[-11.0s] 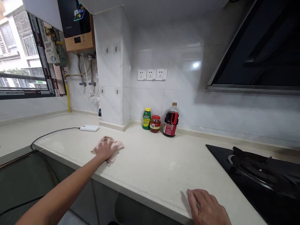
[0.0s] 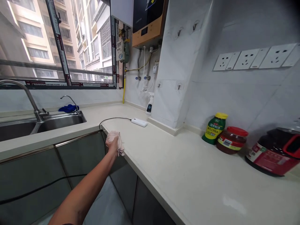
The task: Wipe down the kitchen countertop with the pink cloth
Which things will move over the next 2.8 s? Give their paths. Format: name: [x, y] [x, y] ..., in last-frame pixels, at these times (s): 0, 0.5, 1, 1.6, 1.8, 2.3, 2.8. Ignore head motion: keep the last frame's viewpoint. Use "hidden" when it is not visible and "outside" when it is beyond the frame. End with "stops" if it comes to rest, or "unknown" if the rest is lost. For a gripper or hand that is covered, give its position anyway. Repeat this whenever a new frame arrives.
pink cloth: [115, 141] [129, 158] [158, 191] [137, 169] [137, 161] outside hidden

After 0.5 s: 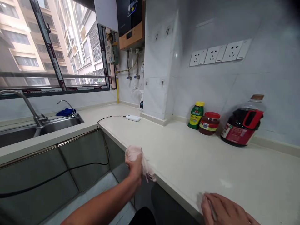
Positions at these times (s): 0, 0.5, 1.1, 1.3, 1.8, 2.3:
pink cloth: [124, 147] [147, 166] [131, 154] [131, 148] [166, 185] hidden

